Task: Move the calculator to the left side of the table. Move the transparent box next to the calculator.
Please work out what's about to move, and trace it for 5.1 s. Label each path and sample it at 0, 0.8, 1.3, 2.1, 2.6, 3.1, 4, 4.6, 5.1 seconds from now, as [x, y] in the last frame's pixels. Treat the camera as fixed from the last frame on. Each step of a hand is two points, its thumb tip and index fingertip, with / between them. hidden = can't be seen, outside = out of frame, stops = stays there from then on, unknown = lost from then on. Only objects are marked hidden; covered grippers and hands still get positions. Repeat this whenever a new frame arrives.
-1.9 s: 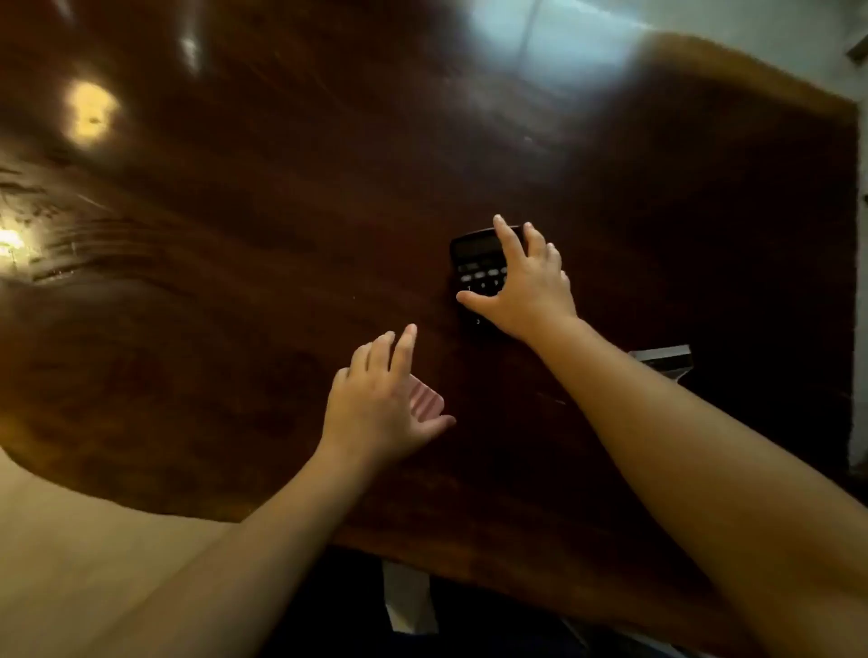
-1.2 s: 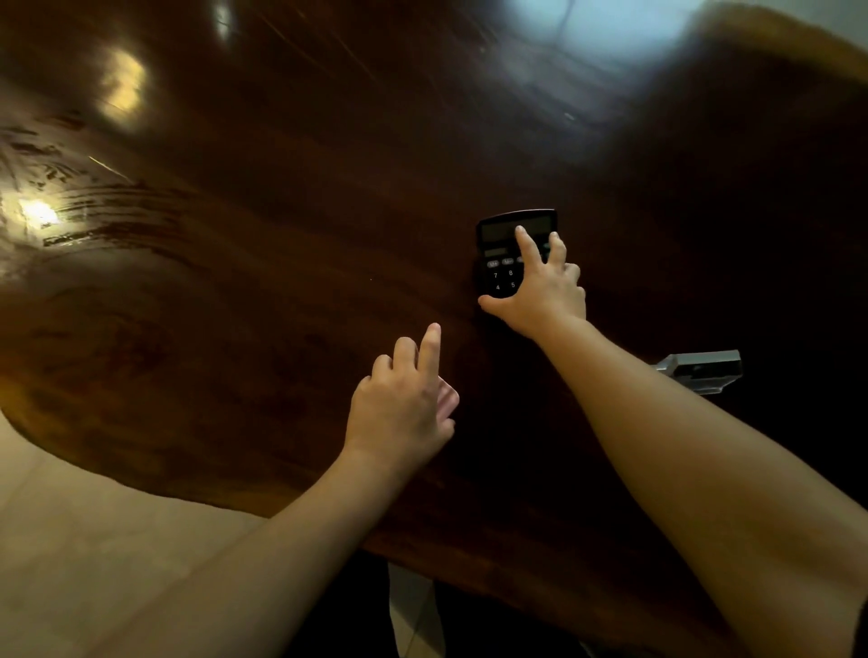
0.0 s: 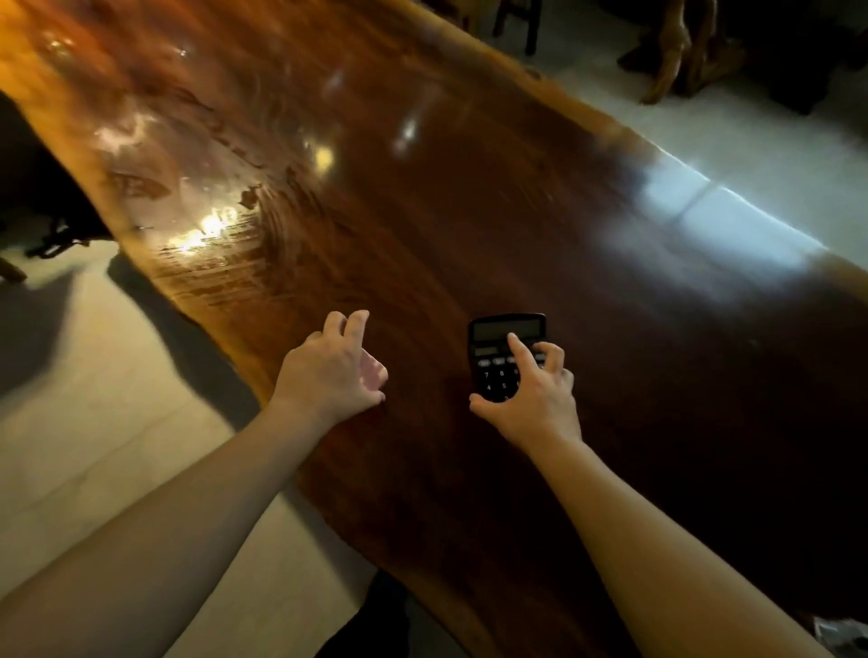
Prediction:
black calculator: [509, 362] [350, 315] [351, 316] [353, 323] stops
small pink chair: [361, 369] [268, 323] [272, 320] hidden hidden hidden hidden [267, 316] [267, 316]
transparent card box: outside outside outside outside outside outside [805, 588] [551, 390] [437, 319]
left hand: [389, 394]/[362, 312] [289, 347]/[268, 274] [310, 327]/[285, 259] [632, 479]/[606, 352] [830, 657]/[822, 523] outside/[839, 575] [689, 565]/[670, 461] [475, 445]/[438, 367] [377, 402]/[334, 341]
right hand: [469, 399]/[513, 335] [316, 351]/[347, 295] [324, 353]/[361, 293] [635, 475]/[701, 418] [848, 645]/outside [846, 648]/outside [771, 585]/[836, 562] [523, 401]/[566, 354] [413, 330]/[447, 288]

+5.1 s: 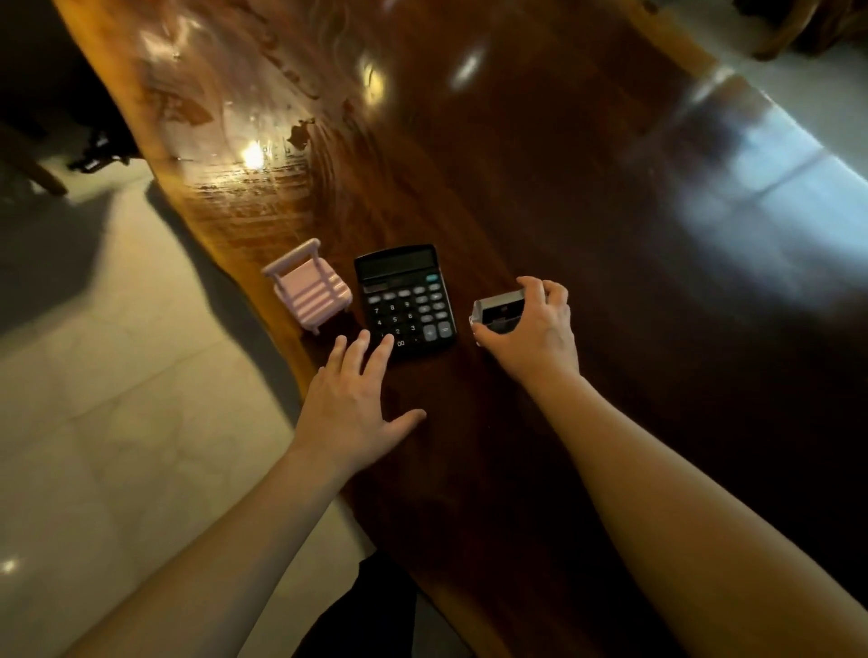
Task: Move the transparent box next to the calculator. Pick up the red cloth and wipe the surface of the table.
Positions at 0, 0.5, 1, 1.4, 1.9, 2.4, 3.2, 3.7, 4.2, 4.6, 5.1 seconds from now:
left hand: [426, 405]/[383, 327] [424, 399]/[383, 322] [451, 391]/[420, 313] [533, 419]/[514, 325] outside/[806, 533] unknown
right hand: [475, 324]/[520, 277] [463, 320]/[511, 277] [486, 340]/[546, 291] [586, 418]/[648, 365] outside unknown

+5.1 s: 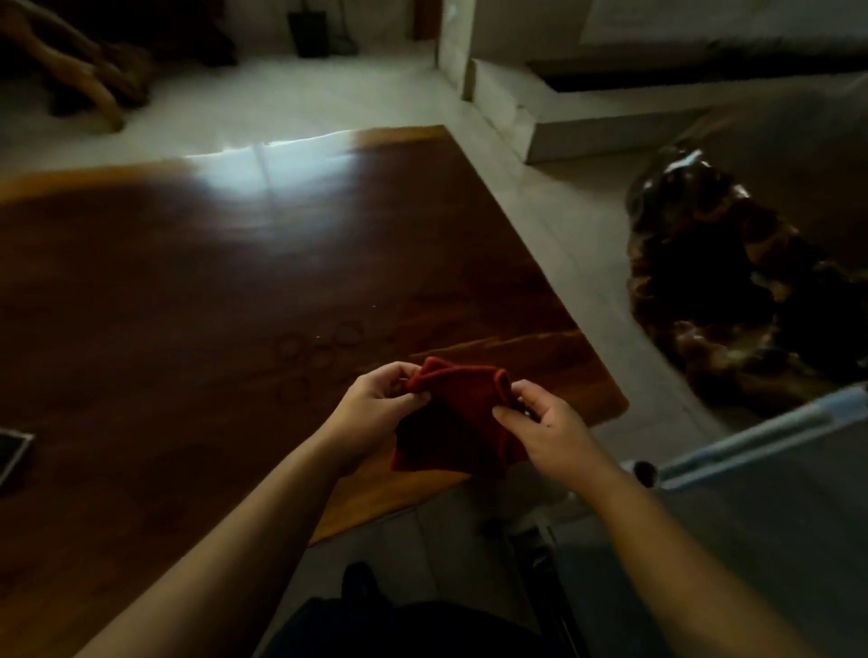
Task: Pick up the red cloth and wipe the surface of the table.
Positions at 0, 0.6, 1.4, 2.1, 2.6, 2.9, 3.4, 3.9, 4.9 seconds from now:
red cloth: [456, 418] [363, 376] [410, 329] [391, 328] [322, 340] [297, 380] [369, 399] [387, 347] [338, 412]
left hand: [426, 390]/[435, 381] [344, 365]/[345, 355] [335, 384]/[302, 362] [288, 463]/[223, 447] [289, 465]/[226, 447] [287, 465]/[227, 447] [283, 465]/[227, 452] [282, 463]/[225, 448] [281, 464]/[223, 446]
right hand: [495, 404]/[487, 397] [392, 348]/[386, 347] [400, 324]/[405, 304] [358, 345]/[361, 316] [283, 362]/[282, 333] [257, 419]/[250, 385] [343, 444]/[332, 408] [360, 373]/[357, 340] [320, 457]/[301, 425]

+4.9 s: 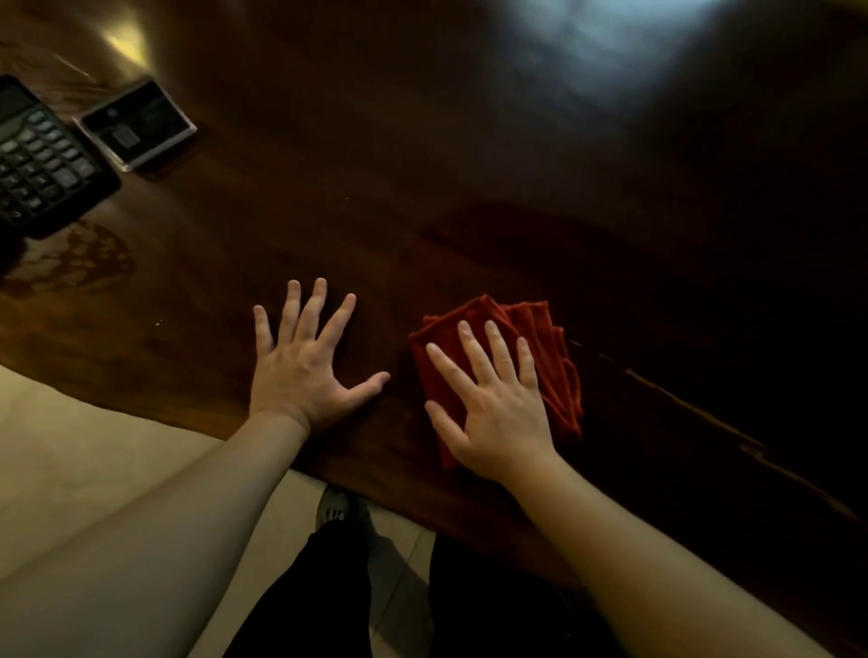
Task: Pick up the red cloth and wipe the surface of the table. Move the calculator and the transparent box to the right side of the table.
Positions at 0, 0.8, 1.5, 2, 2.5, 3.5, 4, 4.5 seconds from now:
black calculator: [33, 157] [33, 157] [33, 157] [33, 157] [33, 157] [33, 157] [40, 157] [122, 146]
transparent card box: [136, 123] [136, 123] [136, 123] [136, 123] [136, 123] [136, 123] [136, 125] [258, 123]
red cloth: [495, 380] [595, 314] [461, 366] [467, 416] [459, 416] stops
left hand: [387, 370]/[347, 294] [386, 370]/[347, 293] [375, 363]/[346, 295] [362, 384]/[331, 299] [228, 314]/[150, 221] [57, 174]/outside [79, 196]/outside [152, 192]/[102, 49]
right hand: [430, 402]/[438, 343] [529, 303]/[557, 260] [382, 384]/[404, 323] [384, 436]/[415, 362] [326, 329]/[352, 238] [54, 134]/[75, 58] [88, 147]/[111, 96] [205, 132]/[243, 90]

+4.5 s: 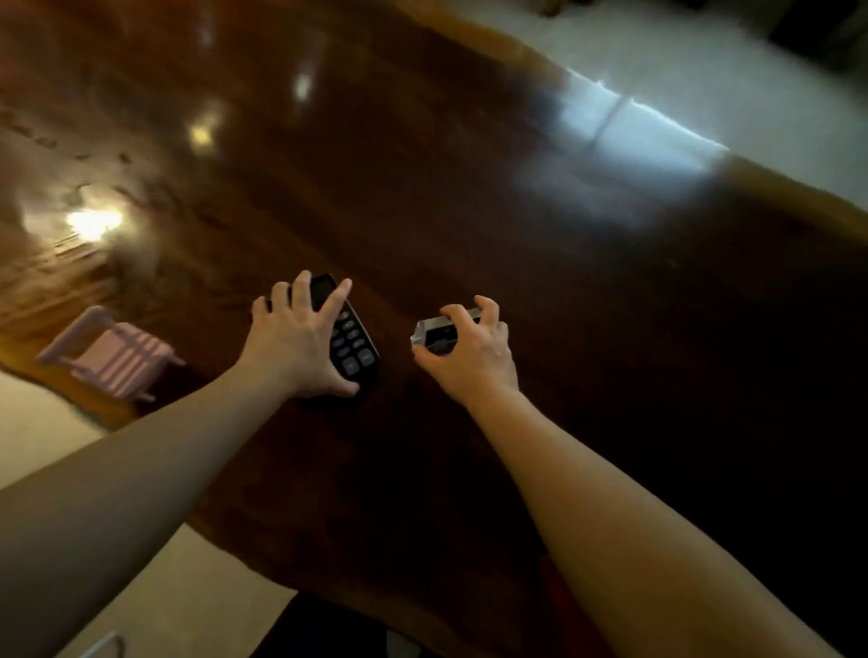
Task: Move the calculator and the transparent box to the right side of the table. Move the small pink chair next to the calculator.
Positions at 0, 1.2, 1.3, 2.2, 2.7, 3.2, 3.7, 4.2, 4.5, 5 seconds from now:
black calculator: [328, 336] [742, 488] [737, 487] [730, 487] stops
small pink chair: [114, 355] [114, 355] [114, 355] [114, 355] [114, 355] [114, 355] [152, 342] [431, 373] [594, 438] [668, 453]
transparent card box: [446, 332] [816, 548] [809, 546] [805, 552] stops
left hand: [365, 393]/[346, 276] [741, 563]/[799, 471] [735, 558]/[797, 472] [694, 517]/[705, 427] [396, 396]/[350, 306] [158, 389]/[77, 288] [167, 398]/[106, 286] [431, 440]/[449, 319] [599, 505]/[647, 389] [652, 496]/[733, 426]
right hand: [414, 346]/[442, 309] [794, 540]/[841, 532] [788, 537]/[834, 529] [734, 533]/[782, 503] [435, 432]/[477, 351] [205, 396]/[230, 304] [253, 417]/[285, 324] [543, 507]/[604, 429] [706, 592]/[767, 521] [770, 623]/[836, 572]

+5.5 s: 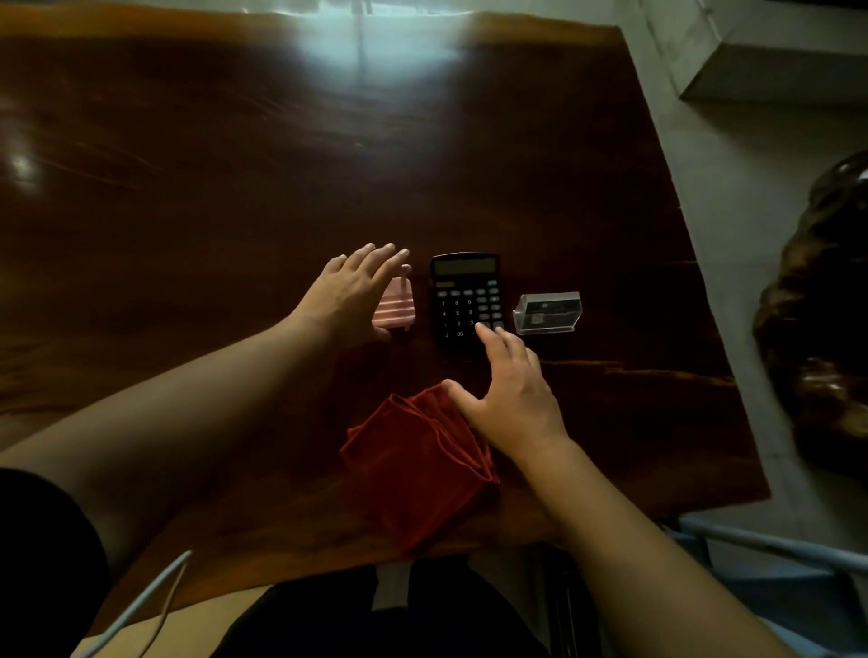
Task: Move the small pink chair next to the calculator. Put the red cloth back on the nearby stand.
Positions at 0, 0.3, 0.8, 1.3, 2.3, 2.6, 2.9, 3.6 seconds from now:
red cloth: [418, 464] [418, 464] [418, 464] [423, 468] [410, 529] [568, 620] outside outside
left hand: [387, 340]/[401, 249] [398, 334]/[393, 254] [419, 421]/[405, 358] [416, 426]/[412, 415] [370, 456]/[426, 436] [529, 503]/[560, 481] outside outside
right hand: [446, 378]/[484, 319] [442, 373]/[480, 310] [455, 433]/[495, 382] [454, 474]/[489, 455] [449, 513]/[446, 496] [677, 654]/[676, 610] outside outside

